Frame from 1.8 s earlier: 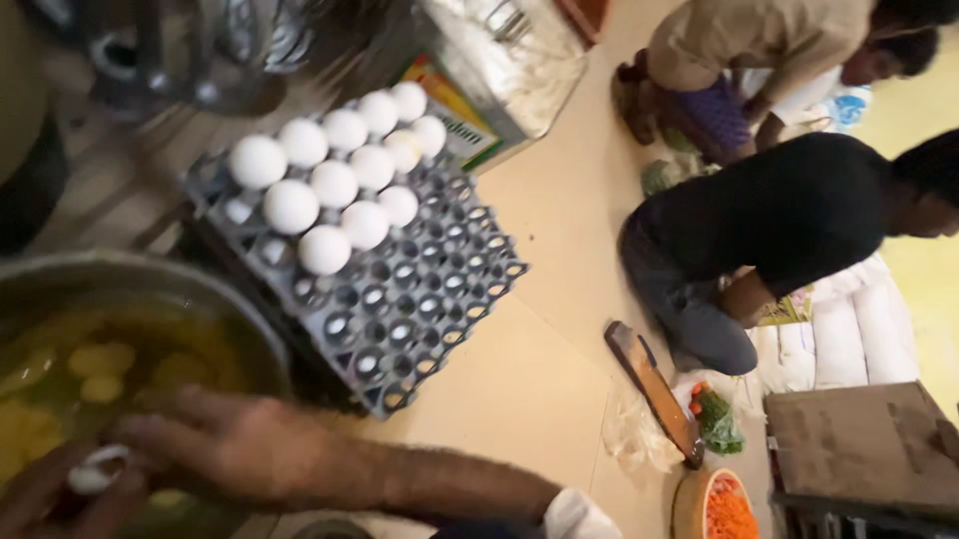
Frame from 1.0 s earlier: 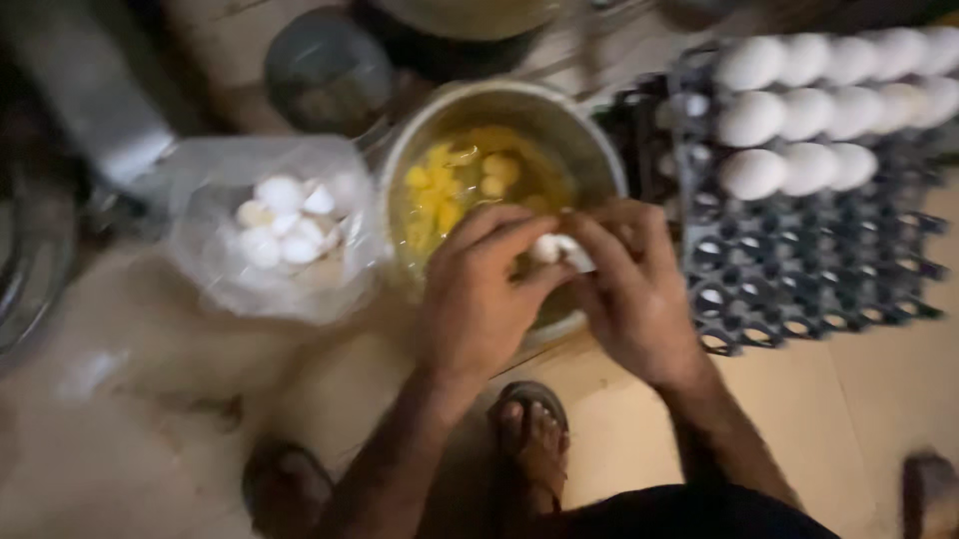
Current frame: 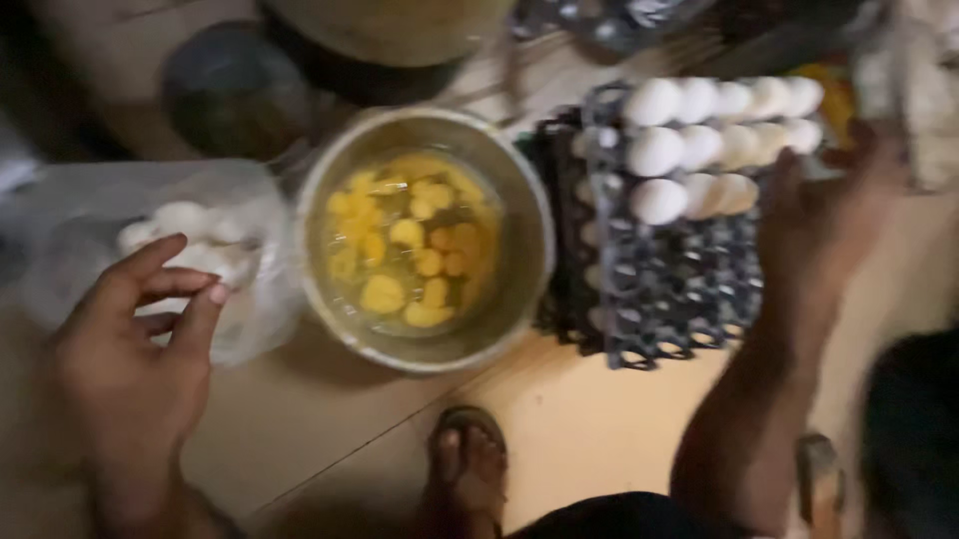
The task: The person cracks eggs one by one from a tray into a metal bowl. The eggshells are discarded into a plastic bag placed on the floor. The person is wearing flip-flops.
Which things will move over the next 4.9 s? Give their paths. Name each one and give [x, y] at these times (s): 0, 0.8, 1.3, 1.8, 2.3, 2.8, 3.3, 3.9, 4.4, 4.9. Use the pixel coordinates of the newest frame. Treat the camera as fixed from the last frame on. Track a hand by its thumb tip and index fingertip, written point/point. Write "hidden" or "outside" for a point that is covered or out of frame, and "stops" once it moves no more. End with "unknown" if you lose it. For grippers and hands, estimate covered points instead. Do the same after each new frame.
white egg: [736, 193] [530, 322] [494, 286] [487, 275] hidden hidden hidden hidden hidden hidden
white egg: [701, 196] [701, 196] [701, 196] [701, 196] [701, 196] [701, 196] [716, 199] [503, 318] [491, 278] [504, 273]
left hand: [223, 285]/[182, 243] [488, 271]/[495, 278] [506, 307]/[500, 257] [473, 288]/[468, 233] [275, 315]/[140, 243] [413, 284]/[393, 231] [514, 289]/[500, 258] [504, 273]/[512, 294] [509, 299]/[492, 239] [490, 299]/[475, 238]
right hand: [786, 146]/[851, 108] [518, 338]/[537, 294] [507, 303]/[505, 259] [497, 299]/[503, 252] [460, 318]/[445, 239] [689, 171]/[729, 128] [705, 190]/[744, 152] [499, 335]/[510, 287] [502, 302]/[500, 252] [503, 304]/[522, 258]

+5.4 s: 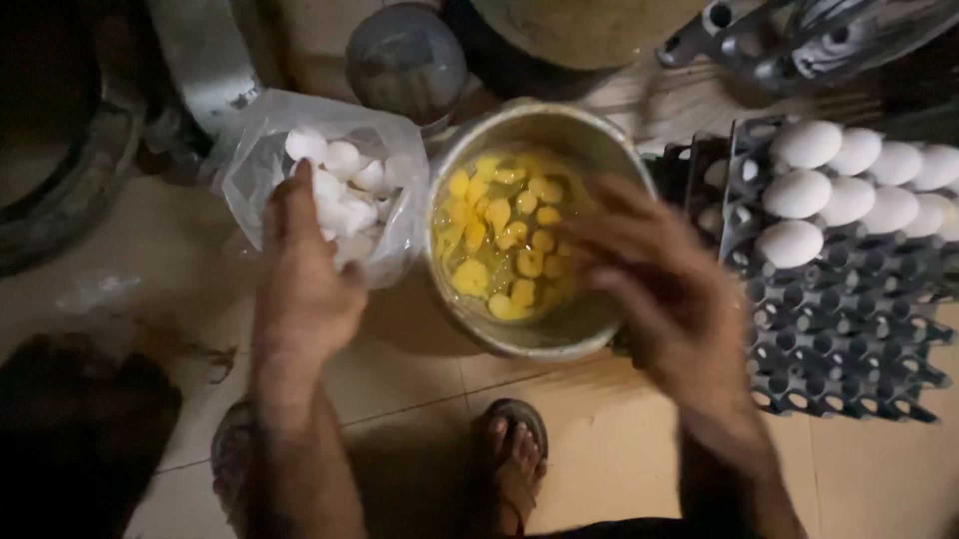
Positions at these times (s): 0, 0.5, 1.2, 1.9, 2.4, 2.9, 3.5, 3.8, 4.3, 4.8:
white egg: [788, 243] [796, 247] [584, 289] [587, 276] [494, 244] hidden hidden hidden hidden hidden
white egg: [938, 215] [938, 215] hidden hidden hidden [930, 212] [832, 299] [565, 315] [575, 278] [591, 279]
left hand: [359, 269]/[297, 170] [547, 274]/[549, 215] [588, 309]/[590, 262] [583, 296]/[571, 245] [433, 279]/[398, 222] [391, 246]/[352, 182] [550, 264]/[541, 222] [583, 279]/[584, 289] [584, 299]/[588, 246] [581, 295]/[589, 239]
right hand: [596, 275]/[586, 236] [799, 237]/[842, 198] [586, 306]/[598, 266] unknown

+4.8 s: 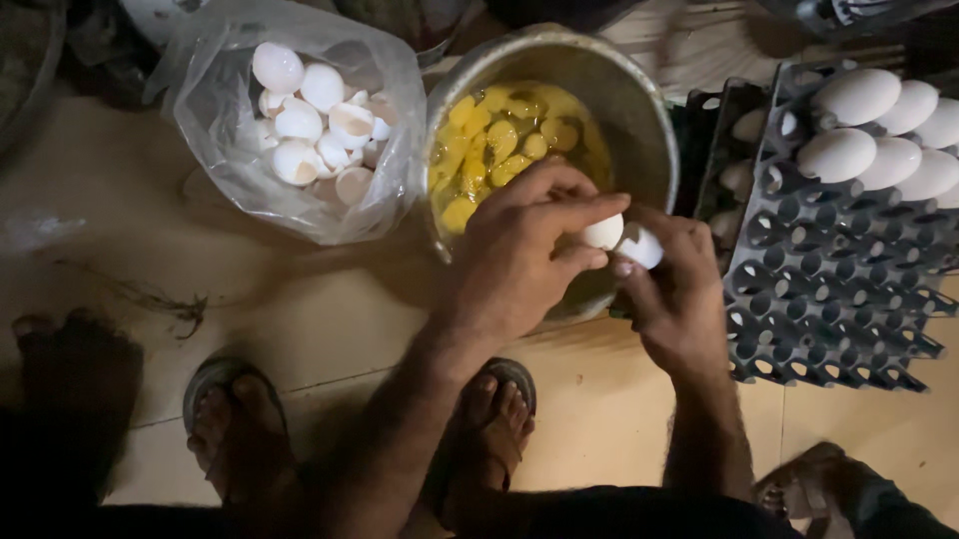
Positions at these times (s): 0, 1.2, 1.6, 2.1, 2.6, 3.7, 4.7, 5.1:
stained white egg: hidden outside [929, 218] [603, 262] [596, 235] [585, 234] [585, 244] hidden
left hand: [605, 256]/[620, 193] [453, 188]/[429, 109] [588, 245]/[578, 207] [598, 269]/[613, 236] [591, 250]/[600, 203] [580, 252]/[587, 204] [588, 261]/[581, 207] [339, 175]/[263, 79]
right hand: [616, 259]/[630, 213] outside [886, 244]/[914, 210] [602, 280]/[620, 235] [598, 252]/[612, 201] [588, 253]/[603, 204] [594, 260]/[608, 250] [754, 184]/[755, 153]

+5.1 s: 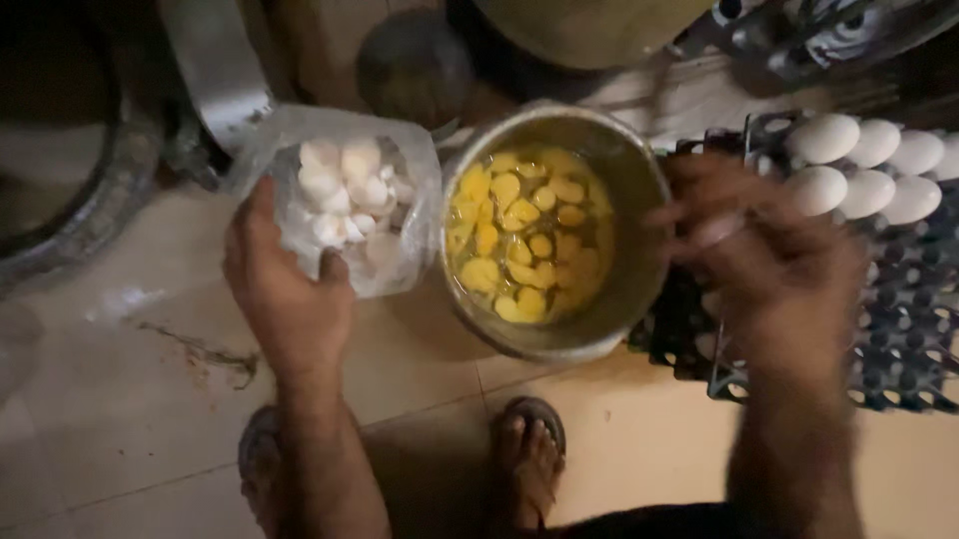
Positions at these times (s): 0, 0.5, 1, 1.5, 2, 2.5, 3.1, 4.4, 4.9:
white egg: [910, 199] [892, 218] [592, 325] [588, 301] [594, 293] [579, 288] hidden hidden hidden
white egg: [865, 193] [865, 193] [865, 193] [865, 193] [865, 193] [865, 193] [817, 202] [616, 268] [597, 280]
left hand: [345, 250]/[278, 180] [548, 294]/[551, 244] [587, 301]/[589, 296] [583, 325]/[594, 265] [573, 314]/[593, 254] [576, 307]/[578, 247] [365, 268]/[323, 187] [573, 293]/[588, 238] [571, 295]/[577, 242]
right hand: [704, 235]/[702, 207] [898, 192]/[929, 162] [579, 337]/[612, 298] [604, 322]/[607, 274] [631, 318]/[627, 280] [602, 331]/[616, 292] [849, 172]/[925, 152] [633, 297]/[653, 241] [611, 322]/[618, 288]

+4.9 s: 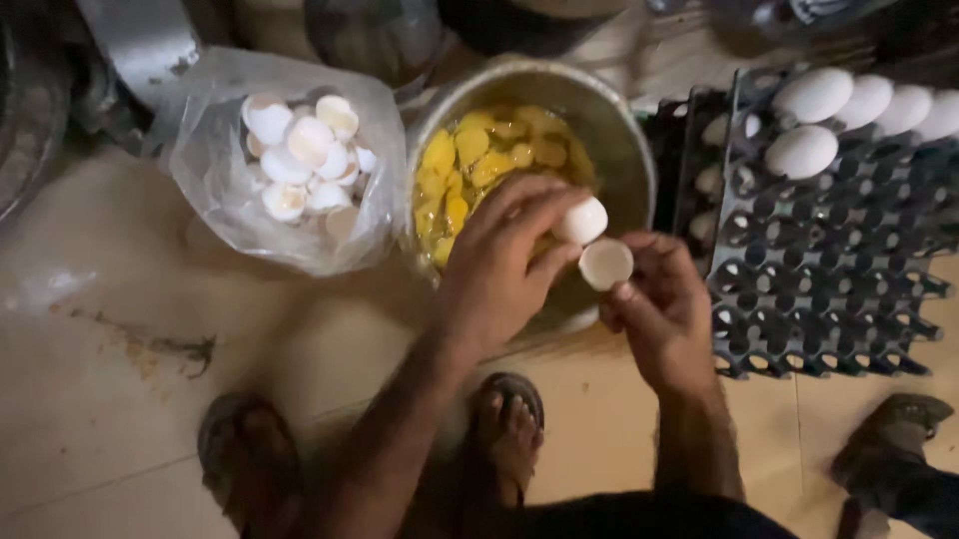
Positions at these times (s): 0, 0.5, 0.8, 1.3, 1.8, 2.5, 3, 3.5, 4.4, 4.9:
white egg: [595, 243] [509, 202] hidden hidden hidden hidden hidden hidden hidden hidden
white egg: [800, 151] [800, 151] [834, 142] [657, 266] [590, 267] [577, 232] hidden hidden hidden hidden
white egg: [812, 94] [812, 94] [812, 94] [812, 94] [812, 94] [812, 94] [812, 94] [671, 261] [589, 233] [482, 206]
left hand: [568, 258]/[576, 200] [479, 220]/[431, 158] [304, 213]/[237, 128] [583, 224]/[581, 207] [588, 276]/[596, 234] [554, 255]/[558, 199] [332, 218]/[270, 141] [561, 236]/[558, 210] [559, 253]/[563, 194] [449, 230]/[365, 167]
right hand: [607, 287]/[616, 251] [564, 273]/[572, 231] [791, 135]/[848, 103] [661, 279]/[687, 229] [590, 280]/[606, 233] [576, 265]/[594, 223] [678, 163]/[687, 77] [672, 265]/[679, 223] [617, 265]/[638, 214] [575, 283]/[597, 202]

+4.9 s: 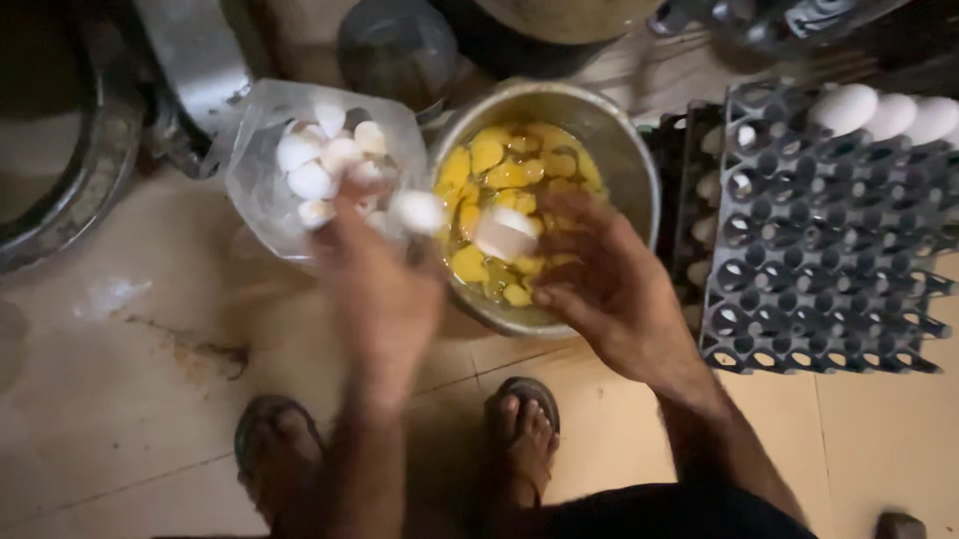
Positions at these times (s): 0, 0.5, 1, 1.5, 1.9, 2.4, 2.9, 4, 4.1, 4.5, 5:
white egg: [844, 109] [811, 105] [584, 300] [569, 263] [569, 253] [472, 228] hidden hidden hidden hidden hidden
white egg: [890, 117] [890, 117] [890, 117] [890, 117] [890, 117] [890, 117] [860, 98] [593, 285] [593, 280] [584, 252] [564, 272]
left hand: [444, 249]/[365, 193] [454, 241]/[449, 201] [587, 274]/[591, 267] [574, 280]/[580, 233] [555, 273]/[556, 218] [435, 247]/[362, 187] [427, 229]/[406, 173] [590, 294]/[597, 260] [588, 290]/[594, 253] [564, 272]/[563, 225] [547, 284]/[547, 240]
right hand: [564, 293]/[580, 217] [795, 136]/[764, 94] [584, 310]/[596, 269] [584, 278]/[584, 234] [589, 277]/[604, 239] [575, 274]/[569, 236] [820, 141]/[783, 83] [587, 296]/[603, 256] [587, 289]/[598, 248] [600, 268]/[612, 224] [568, 286]/[596, 253]

